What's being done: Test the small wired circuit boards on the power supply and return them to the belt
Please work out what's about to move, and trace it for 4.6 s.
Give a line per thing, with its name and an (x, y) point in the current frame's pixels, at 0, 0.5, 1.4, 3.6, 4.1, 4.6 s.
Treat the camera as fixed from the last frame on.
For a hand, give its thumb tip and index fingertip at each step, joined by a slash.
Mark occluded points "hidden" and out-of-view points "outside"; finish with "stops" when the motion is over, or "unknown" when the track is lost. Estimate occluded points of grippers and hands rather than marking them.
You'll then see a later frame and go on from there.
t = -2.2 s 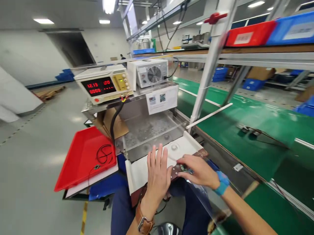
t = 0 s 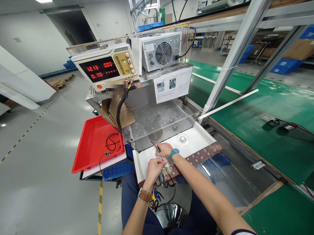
small round circuit board with red-black wire: hidden hidden hidden outside outside (231, 171)
right hand: (157, 154)/(158, 148) (157, 154)/(158, 148) (156, 154)/(158, 148) outside outside (219, 179)/(214, 161)

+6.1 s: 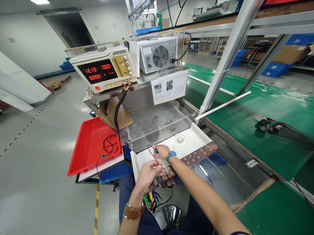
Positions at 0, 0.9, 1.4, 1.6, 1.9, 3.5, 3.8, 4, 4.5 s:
left hand: (164, 164)/(162, 166) (166, 158)/(163, 164) unknown

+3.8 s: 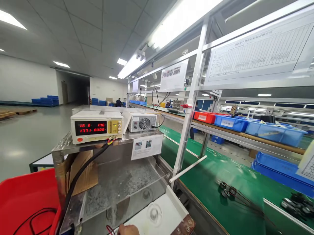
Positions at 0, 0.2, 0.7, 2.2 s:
right hand: outside/(119, 234) outside outside outside

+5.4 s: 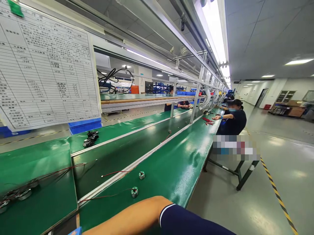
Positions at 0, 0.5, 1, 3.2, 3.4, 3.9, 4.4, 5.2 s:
small round circuit board with red-black wire: hidden outside (127, 185) hidden hidden hidden hidden hidden
small round circuit board with red-black wire: hidden (165, 134) (165, 134) (41, 211) outside hidden hidden hidden

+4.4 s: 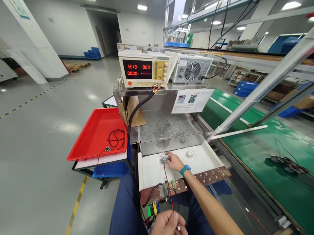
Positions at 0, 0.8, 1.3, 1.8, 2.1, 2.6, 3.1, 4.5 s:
small round circuit board with red-black wire: (163, 159) (170, 162) (171, 159) (170, 159) (170, 159) (171, 159) (170, 159) (179, 152)
left hand: (178, 209)/(183, 223) (171, 177)/(172, 181) (178, 170)/(174, 169) (176, 172)/(173, 175) (176, 173)/(173, 174) (177, 173)/(173, 172) (178, 174)/(174, 174) (169, 165)/(164, 163)
right hand: (167, 160)/(165, 155) (165, 164)/(160, 158) (164, 162)/(162, 158) (163, 162)/(162, 157) (163, 162)/(162, 157) (163, 162)/(162, 157) (163, 162)/(162, 157) (172, 153)/(174, 151)

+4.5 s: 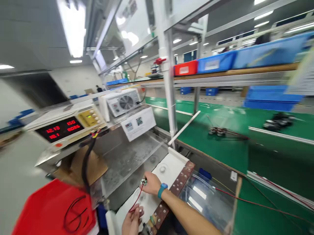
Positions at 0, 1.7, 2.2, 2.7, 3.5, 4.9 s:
small round circuit board with red-black wire: (144, 181) (209, 120) (210, 119) hidden hidden hidden
small round circuit board with red-black wire: hidden (298, 163) (298, 163) (270, 156) (135, 204) (141, 196)
right hand: (144, 185)/(146, 181) (205, 122)/(210, 117) (273, 156)/(268, 152) (266, 161)/(258, 149) (144, 201)/(140, 199) (142, 202)/(141, 196)

